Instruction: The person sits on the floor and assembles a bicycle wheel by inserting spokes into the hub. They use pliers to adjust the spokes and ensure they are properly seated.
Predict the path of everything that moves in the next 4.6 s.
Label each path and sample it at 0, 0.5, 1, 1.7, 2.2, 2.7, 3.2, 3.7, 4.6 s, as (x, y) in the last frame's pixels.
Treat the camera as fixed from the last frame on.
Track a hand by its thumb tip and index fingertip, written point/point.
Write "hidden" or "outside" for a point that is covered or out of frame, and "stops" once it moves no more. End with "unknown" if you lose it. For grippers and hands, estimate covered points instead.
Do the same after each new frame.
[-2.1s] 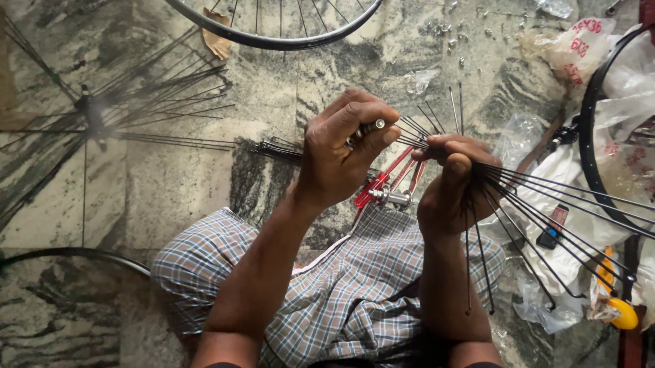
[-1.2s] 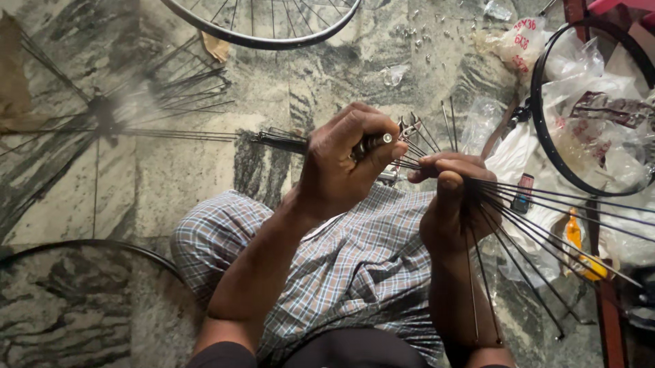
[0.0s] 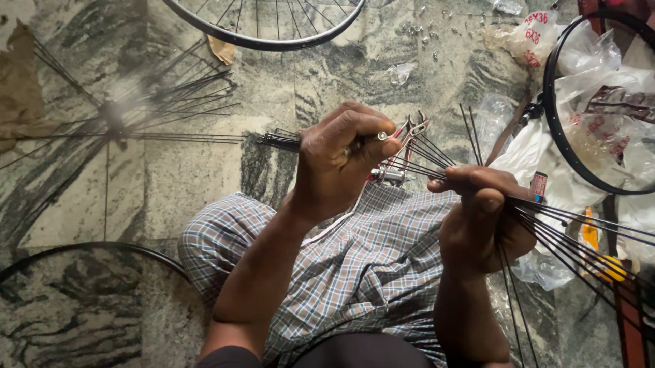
silver wheel hub: (368, 142) (375, 148) (376, 144) (372, 143) (376, 144) (342, 122) (356, 123) stops
bunch of black spokes: (510, 202) (489, 197) (432, 181) (501, 199) (471, 183) (379, 195) (490, 194) (483, 187) (494, 149)
left hand: (397, 143)/(392, 132) (406, 152)/(395, 136) (401, 143)/(396, 131) (399, 141)/(397, 128) (401, 143)/(398, 128) (366, 114)/(361, 102) (384, 121)/(373, 113) (391, 129)/(380, 121) (386, 124)/(379, 119)
right hand: (496, 202)/(465, 178) (467, 190)/(456, 166) (401, 176)/(404, 166) (479, 190)/(458, 170) (432, 167)/(424, 161) (370, 170)/(365, 170) (469, 183)/(455, 155) (458, 166)/(446, 145) (472, 142)/(457, 132)

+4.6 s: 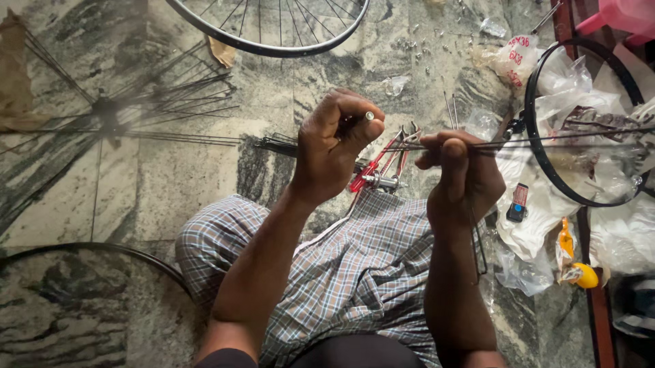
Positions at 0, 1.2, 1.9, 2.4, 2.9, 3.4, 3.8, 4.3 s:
silver wheel hub: (358, 125) (357, 127) (364, 126) (367, 124) (368, 127) (368, 127) (367, 128) (368, 136)
bunch of black spokes: (479, 149) (415, 190) (464, 166) (474, 161) (463, 161) (449, 164) (456, 157) (477, 164)
left hand: (381, 125)/(375, 120) (380, 124)/(381, 115) (381, 123)/(384, 116) (378, 118)/(385, 109) (379, 120)/(387, 112) (378, 119)/(387, 111) (378, 122)/(388, 116) (379, 123)/(388, 117)
right hand: (459, 143)/(445, 135) (391, 160)/(388, 154) (442, 160)/(422, 150) (455, 153)/(431, 141) (440, 150)/(417, 143) (410, 154)/(396, 145) (434, 140)/(417, 137) (458, 157)/(433, 146)

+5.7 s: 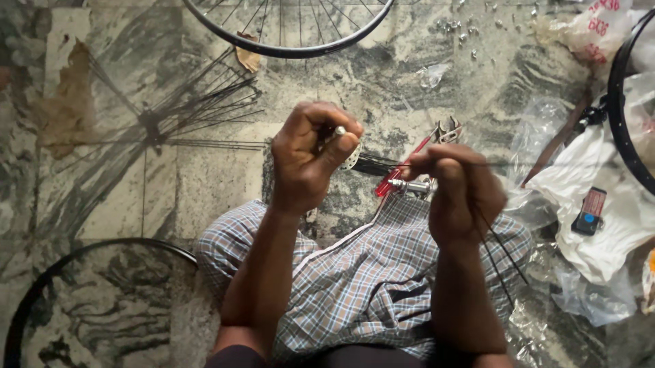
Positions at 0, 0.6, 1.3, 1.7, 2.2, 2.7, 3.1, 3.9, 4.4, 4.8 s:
silver wheel hub: (342, 143) (330, 148) (319, 142) (319, 140) (329, 140) (329, 142) (331, 142) (331, 142) (322, 136) (293, 121)
bunch of black spokes: (473, 179) (449, 149) (389, 197) (365, 199) (463, 181) (466, 159) (401, 85) (448, 99) (392, 120) hidden
left hand: (354, 135)/(347, 126) (354, 151)/(349, 143) (344, 145)/(338, 138) (341, 136)/(338, 126) (350, 138)/(344, 128) (351, 141)/(348, 130) (352, 141)/(350, 127) (352, 141)/(352, 129) (336, 127)/(340, 117) (304, 112)/(302, 108)
right hand: (449, 161)/(433, 151) (431, 143)/(413, 135) (363, 207)/(360, 205) (365, 194)/(360, 190) (477, 192)/(454, 169) (456, 163)/(439, 154) (384, 121)/(384, 126) (440, 85)/(421, 91) (389, 103)/(384, 106) (329, 170)/(331, 158)

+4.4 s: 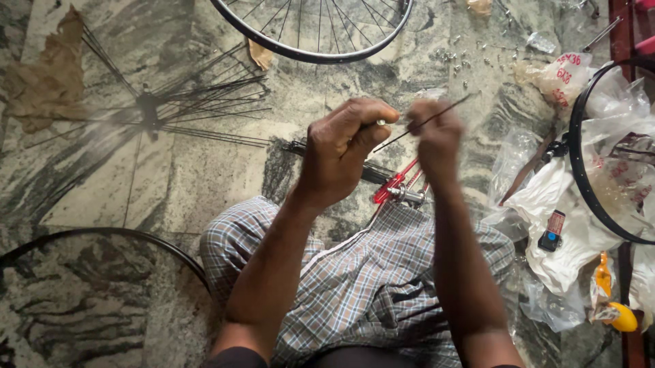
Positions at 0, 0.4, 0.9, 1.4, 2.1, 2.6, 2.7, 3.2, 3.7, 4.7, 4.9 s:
silver wheel hub: (372, 133) (344, 115) (333, 116) (346, 118) (353, 115) (353, 125) (358, 128) (363, 135) (366, 139) stops
small bunch of black spokes: hidden hidden hidden hidden (400, 148) (478, 132) (501, 150) (511, 171) (499, 138) (516, 118) (518, 119)
left hand: (387, 124)/(392, 115) (356, 107)/(354, 102) (356, 111)/(349, 101) (358, 114)/(354, 101) (365, 111)/(362, 96) (378, 124)/(370, 107) (383, 128)/(374, 112) (391, 135)/(382, 122) stops
right hand: (422, 106)/(414, 108) (344, 168)/(348, 156) (341, 170)/(345, 157) (350, 161)/(350, 158) (396, 132)/(395, 129) (451, 135)/(443, 127) (475, 146)/(457, 135) (472, 158)/(451, 144) (451, 131)/(442, 134) (474, 118)/(457, 121) (474, 120)/(454, 122)

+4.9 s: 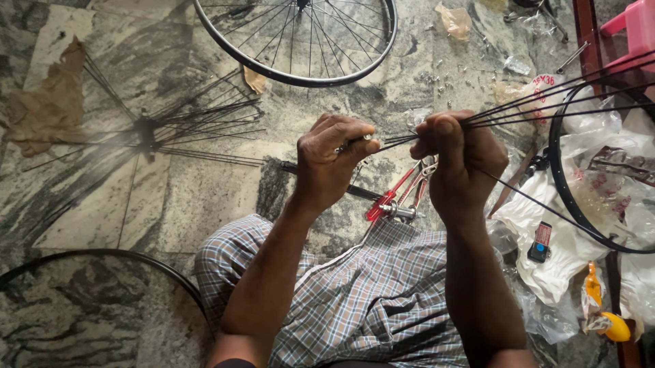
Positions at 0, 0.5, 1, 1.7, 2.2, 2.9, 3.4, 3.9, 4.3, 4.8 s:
small bunch of black spokes: (483, 119) (456, 133) (481, 111) (476, 108) (484, 108) (460, 110) (427, 117) (432, 172) (423, 163) (484, 92)
left hand: (377, 144)/(372, 132) (375, 142)/(372, 130) (377, 142)/(375, 132) (378, 142)/(376, 130) (378, 141)/(378, 130) (376, 141)/(381, 131) (372, 139)/(380, 128) (366, 132)/(372, 123) (359, 129)/(365, 123) (367, 135)/(377, 128)
right hand: (447, 122)/(430, 126) (425, 123)/(413, 131) (444, 113)/(429, 117) (441, 112)/(425, 114) (449, 112)/(429, 120) (409, 122)/(399, 128) (393, 120)/(388, 127) (400, 188)/(399, 189) (411, 176)/(406, 184) (455, 100)/(442, 94)

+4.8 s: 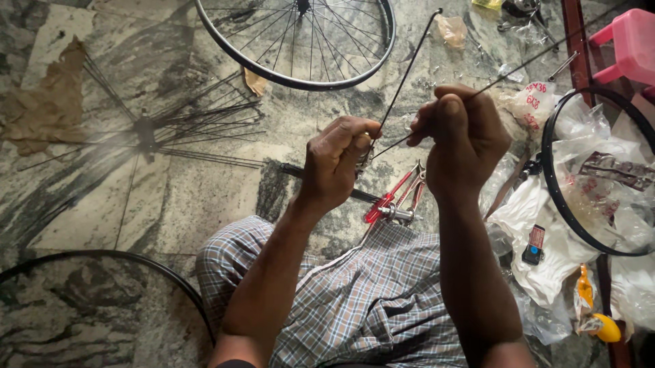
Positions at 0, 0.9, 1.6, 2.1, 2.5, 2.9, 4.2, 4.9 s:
silver wheel hub: (362, 153) (364, 155) (359, 162) (353, 175) (347, 171) (370, 146) (433, 265) (388, 188)
small bunch of black spokes: (481, 92) (407, 79) hidden hidden hidden (396, 169) (470, 136) (418, 117)
left hand: (367, 134)/(376, 126) (364, 137)/(380, 125) (367, 138)/(375, 131) (361, 144)/(373, 142) (345, 139)/(356, 131) (375, 192)/(389, 143) (528, 156)/(486, 131) (396, 182)/(395, 170)
right hand: (454, 100)/(441, 94) (378, 96)/(379, 100) (344, 192)/(370, 130) (342, 202)/(343, 165) (362, 202)/(360, 195) (404, 191)/(402, 172) (447, 189)/(423, 189) (418, 151)/(401, 154)

